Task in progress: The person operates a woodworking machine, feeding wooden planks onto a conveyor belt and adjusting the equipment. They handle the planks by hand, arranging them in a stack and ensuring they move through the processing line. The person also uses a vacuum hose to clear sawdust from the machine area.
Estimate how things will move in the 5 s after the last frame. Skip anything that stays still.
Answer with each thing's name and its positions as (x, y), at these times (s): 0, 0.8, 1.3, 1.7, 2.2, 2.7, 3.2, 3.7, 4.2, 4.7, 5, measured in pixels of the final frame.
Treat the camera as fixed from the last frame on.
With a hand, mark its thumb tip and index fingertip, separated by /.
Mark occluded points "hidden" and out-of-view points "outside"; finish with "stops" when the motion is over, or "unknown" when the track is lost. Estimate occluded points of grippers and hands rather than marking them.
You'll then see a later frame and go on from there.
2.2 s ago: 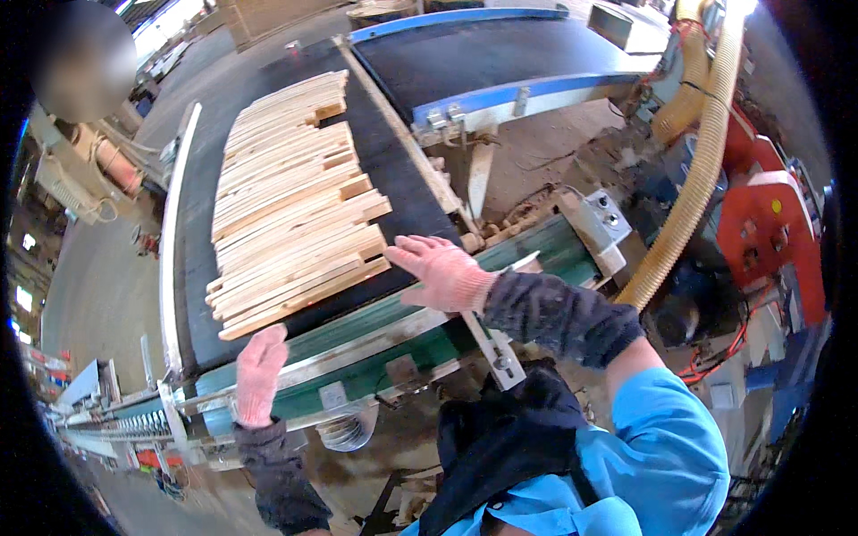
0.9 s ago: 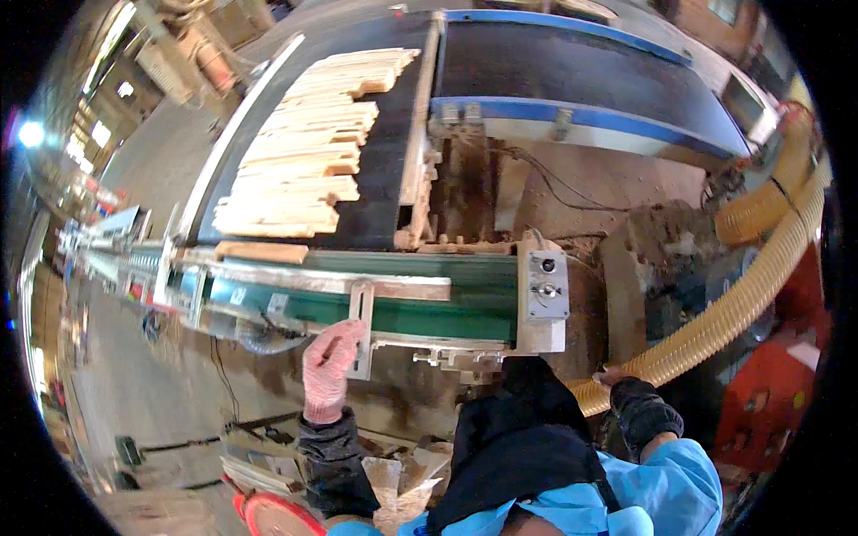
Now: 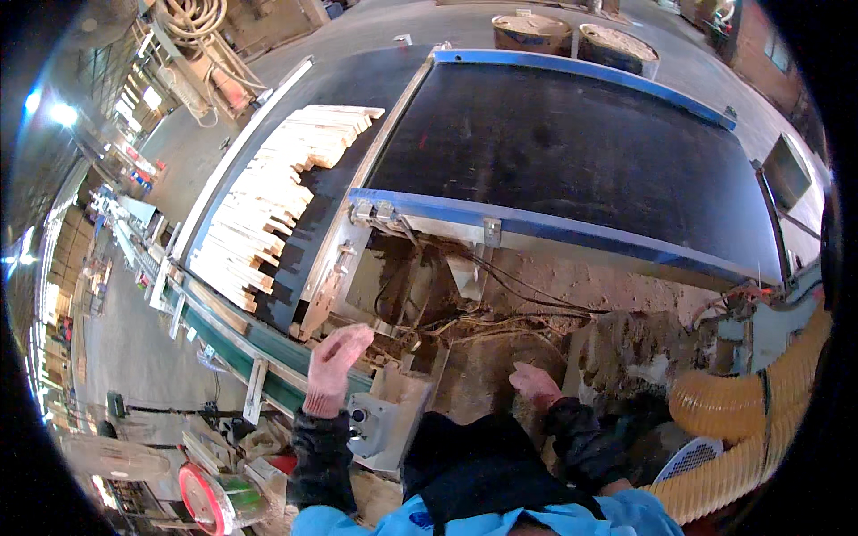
metal control knob: (355, 434) (355, 434) (355, 434) (355, 434) (355, 434) (355, 434) (355, 434) (355, 434) (355, 434) (355, 434) (393, 382)
left hand: (357, 341)/(363, 328) (298, 279)/(303, 271) (333, 210)/(330, 207) (347, 177)/(333, 186) (343, 160)/(334, 164) (352, 155)/(340, 163) (352, 155)/(340, 162) (272, 178)/(266, 186) (247, 394)/(244, 391) (380, 418)/(360, 413) (397, 391)/(373, 382)
right hand: (513, 379)/(515, 365) (481, 233)/(481, 219) (406, 144)/(410, 131) (387, 120)/(390, 108) (384, 121)/(383, 108) (377, 114)/(374, 115) (378, 112)/(372, 113) (342, 105)/(333, 95) (309, 210)/(296, 201) (397, 263)/(385, 251) (452, 286)/(447, 277)

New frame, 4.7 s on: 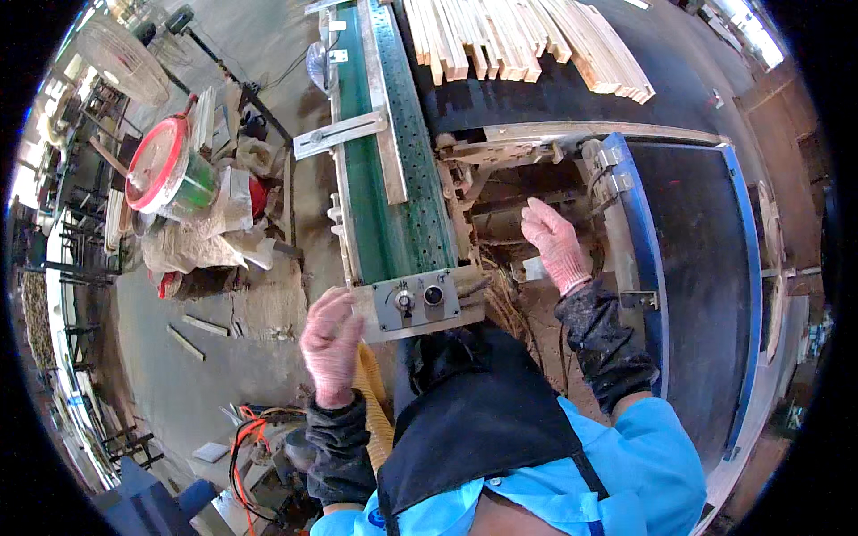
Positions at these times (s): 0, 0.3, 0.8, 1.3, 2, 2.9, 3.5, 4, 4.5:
left hand: (359, 320)/(349, 298) (398, 319)/(392, 291) (398, 310)/(396, 293) (396, 311)/(397, 295) (398, 311)/(397, 295) (350, 359)/(341, 349) (401, 388)/(395, 382) (410, 396)/(406, 391) (417, 397)/(412, 390)
right hand: (527, 227)/(530, 202) (523, 281)/(527, 267) (528, 318)/(531, 305) (524, 319)/(529, 316) (523, 320)/(525, 315) (526, 323)/(530, 318) stops

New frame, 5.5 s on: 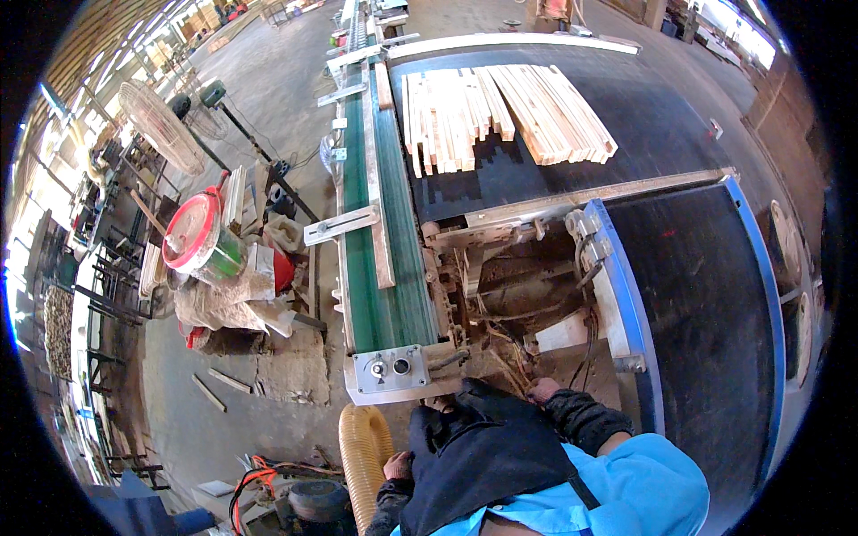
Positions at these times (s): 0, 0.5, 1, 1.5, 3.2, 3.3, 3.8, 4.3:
bunch of pale wooden planks: (550, 113) (550, 113) (550, 113) (550, 113) (550, 113) (533, 81) (516, 79) (497, 90)
left hand: (411, 458)/(411, 453) (410, 454)/(412, 449) (412, 457)/(415, 451) (415, 457)/(418, 451) (406, 200)/(388, 182) (420, 173)/(398, 157) (438, 125)/(422, 125) (449, 123)/(431, 119)
right hand: (527, 395)/(531, 394) (525, 391)/(527, 389) (528, 391)/(529, 389) (527, 391)/(530, 387) (494, 174)/(499, 143) (492, 158)/(497, 130) (493, 145)/(492, 126) (499, 148)/(496, 125)

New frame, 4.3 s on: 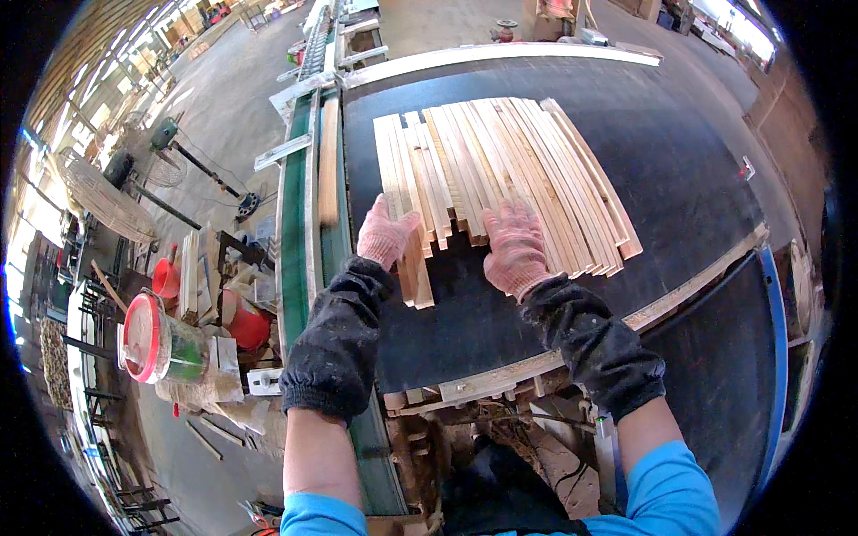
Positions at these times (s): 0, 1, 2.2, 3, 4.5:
bunch of pale wooden planks: (499, 190) (486, 184) (490, 183) (492, 169) (492, 169)
left hand: (421, 216)/(396, 199) (247, 476)/(245, 461) (265, 513)/(264, 503) (355, 528)/(354, 532) (380, 533)/(376, 531)
right hand: (495, 250)/(491, 211) (605, 229)/(615, 220) (536, 293)/(554, 256) (508, 493)/(519, 477) (504, 491)/(505, 485)

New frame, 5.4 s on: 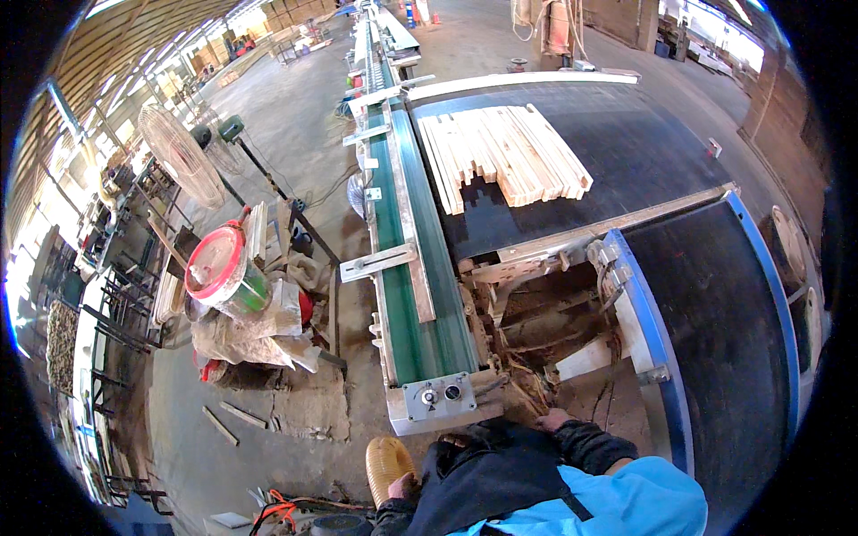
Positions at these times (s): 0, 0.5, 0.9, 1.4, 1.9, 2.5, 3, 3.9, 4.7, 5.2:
left hand: (420, 482)/(413, 484) (423, 481)/(417, 482) (422, 483)/(414, 485) (426, 481)/(419, 483) (426, 484)/(421, 484) (385, 464)/(388, 468) (354, 441)/(356, 446) (320, 432)/(320, 439) (279, 419)/(280, 425) (288, 456)/(284, 459)
right hand: (536, 429)/(537, 425) (536, 423)/(545, 421) (532, 426)/(540, 424) (538, 421)/(540, 421) (540, 425)/(541, 423) (539, 438)/(534, 437) (505, 457)/(511, 452) (463, 448)/(471, 447) (405, 434)/(411, 435) (376, 394)/(382, 395)

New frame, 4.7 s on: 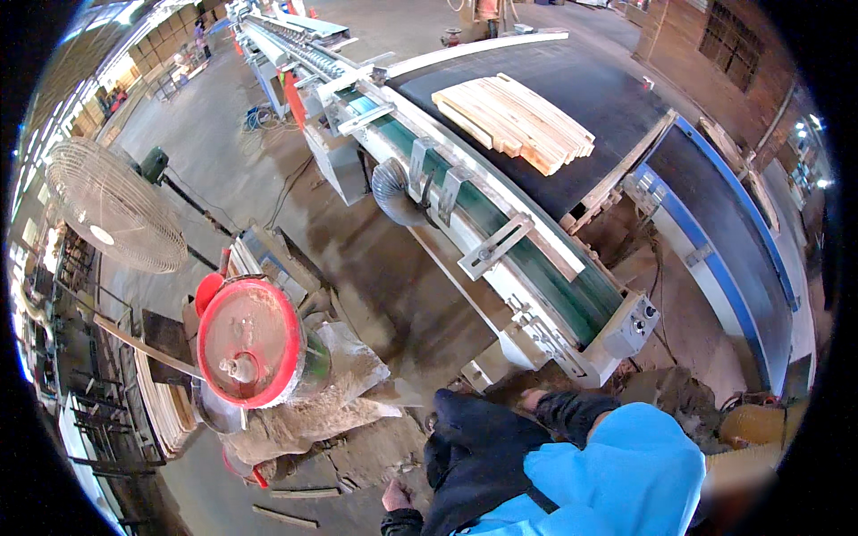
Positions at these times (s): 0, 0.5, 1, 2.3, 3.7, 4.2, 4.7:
left hand: (390, 480)/(395, 485) (425, 507)/(423, 513) (383, 507)/(377, 506) outside unknown
right hand: (515, 411)/(517, 411) (474, 392)/(477, 391) (461, 396)/(463, 392) (217, 531)/(218, 530) unknown

